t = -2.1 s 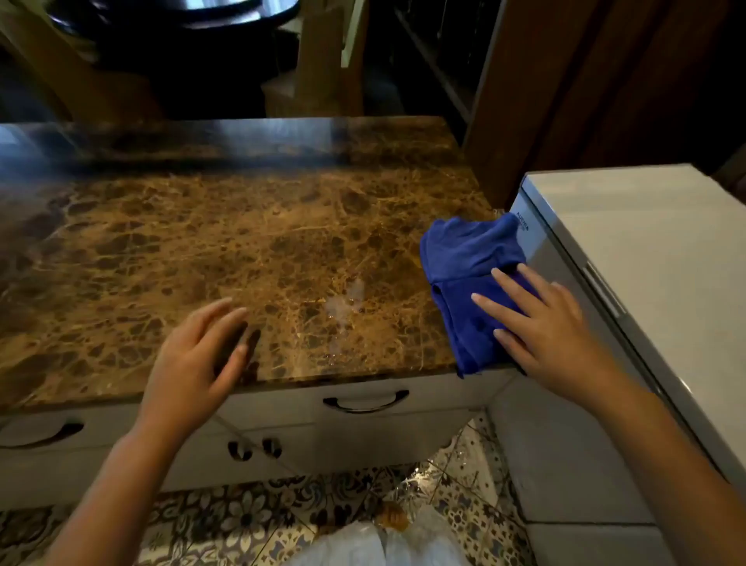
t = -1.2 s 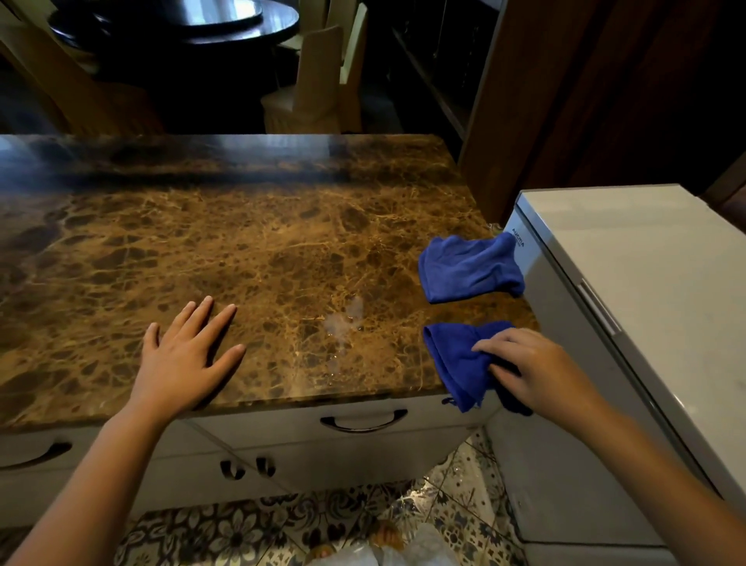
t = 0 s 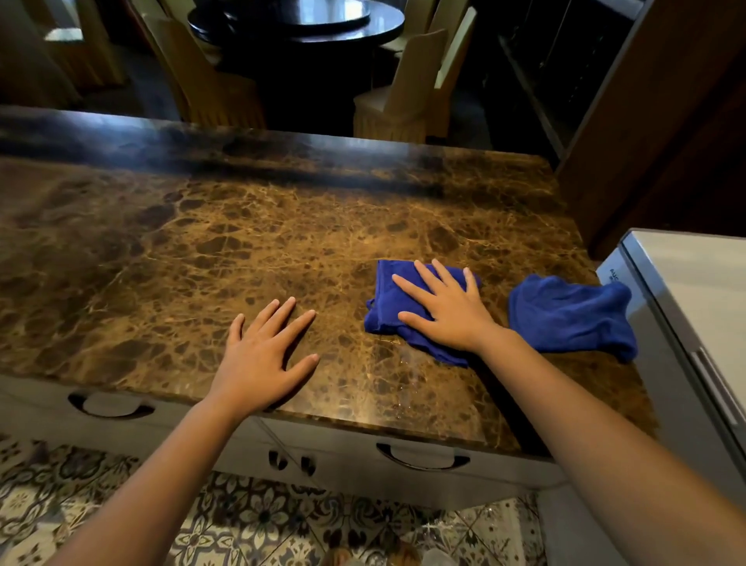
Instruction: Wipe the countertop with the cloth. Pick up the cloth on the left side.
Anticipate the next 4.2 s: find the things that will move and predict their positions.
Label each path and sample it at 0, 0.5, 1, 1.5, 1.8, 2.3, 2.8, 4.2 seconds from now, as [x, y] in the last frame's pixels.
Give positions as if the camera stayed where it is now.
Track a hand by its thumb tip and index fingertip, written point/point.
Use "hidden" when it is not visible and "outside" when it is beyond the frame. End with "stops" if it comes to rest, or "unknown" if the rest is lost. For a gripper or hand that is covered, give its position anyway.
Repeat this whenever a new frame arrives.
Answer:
dark blue folded cloth: [420, 306] [411, 422] [422, 385] [425, 409] [469, 440] [604, 418] stops
left hand: [316, 351]/[312, 306] [315, 354]/[312, 306] [316, 354]/[313, 306] [316, 355]/[312, 307] [316, 356]/[312, 307] [317, 355]/[312, 307] [318, 355]/[311, 305] [574, 327]/[585, 313]
right hand: [397, 314]/[395, 273] [407, 447]/[388, 402] [413, 370]/[419, 325] [433, 428]/[427, 406] [486, 436]/[474, 419] [629, 417]/[612, 394] [610, 454]/[586, 394] [575, 418]/[562, 368]

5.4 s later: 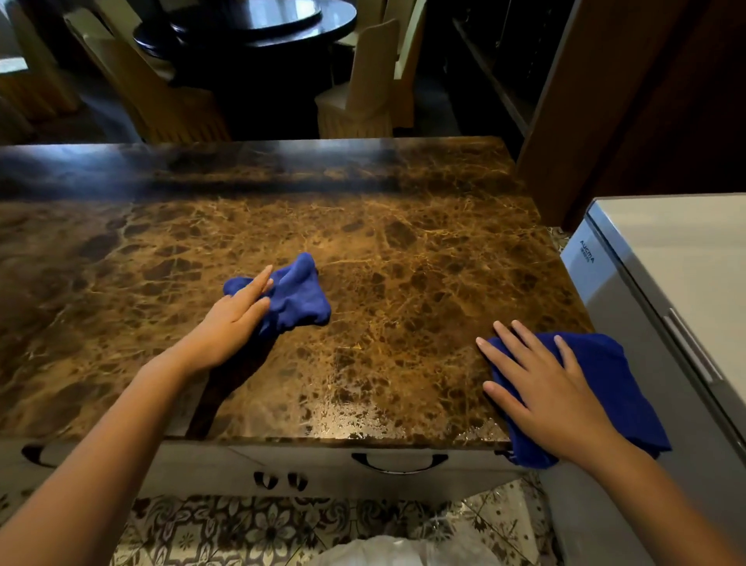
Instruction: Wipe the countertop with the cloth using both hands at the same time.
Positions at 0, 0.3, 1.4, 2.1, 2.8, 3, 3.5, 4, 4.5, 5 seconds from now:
lighter blue crumpled cloth: [283, 298] [285, 297] [328, 386] [239, 331] [356, 281] [373, 346] [367, 443] [287, 339] [360, 274] [438, 385]
left hand: [268, 298]/[270, 266] [290, 283]/[300, 268] [351, 400]/[371, 363] [261, 325]/[261, 296] [383, 293]/[392, 260] [401, 367]/[422, 329] [391, 475]/[415, 446] [309, 337]/[316, 306] [387, 283]/[390, 253] [470, 412]/[497, 373]
right hand: [486, 376]/[479, 337] [491, 380]/[477, 337] [504, 384]/[497, 336] [504, 384]/[495, 335] [504, 381]/[497, 333] [504, 382]/[497, 334] [506, 383]/[498, 333] [505, 384]/[497, 335] [503, 382]/[497, 333] [516, 375]/[502, 332]

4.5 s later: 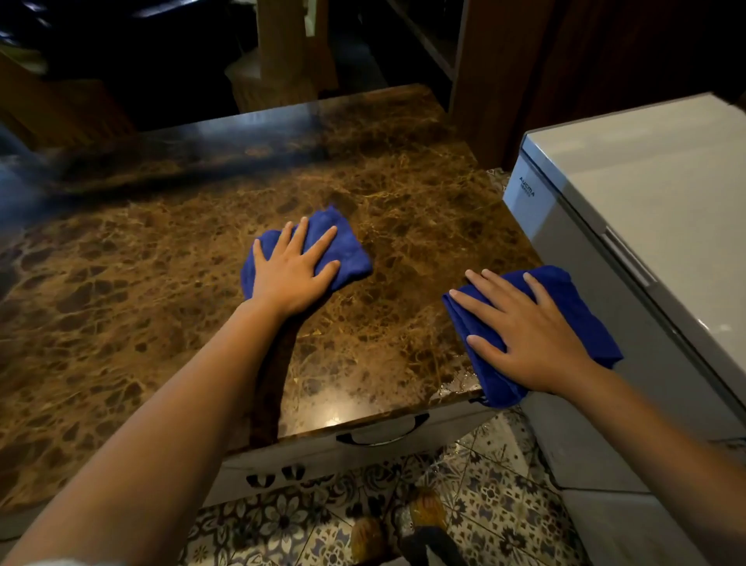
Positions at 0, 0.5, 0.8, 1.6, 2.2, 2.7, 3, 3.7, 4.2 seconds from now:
lighter blue crumpled cloth: [307, 256] [406, 351] [420, 381] [384, 433] [421, 253] [486, 239] [479, 240] [491, 241] [491, 241]
left hand: [336, 260]/[334, 226] [441, 369]/[460, 326] [450, 410]/[475, 367] [393, 450]/[417, 416] [421, 273]/[435, 237] [506, 243]/[515, 219] [470, 262]/[485, 228] [433, 249]/[437, 202] [308, 322]/[302, 299]
right hand: [467, 333]/[454, 287] [478, 324]/[458, 284] [484, 323]/[458, 284] [479, 324]/[457, 285] [501, 332]/[488, 289] [502, 330]/[491, 288] [501, 330]/[492, 287] [503, 332]/[492, 290] [497, 328]/[488, 285]

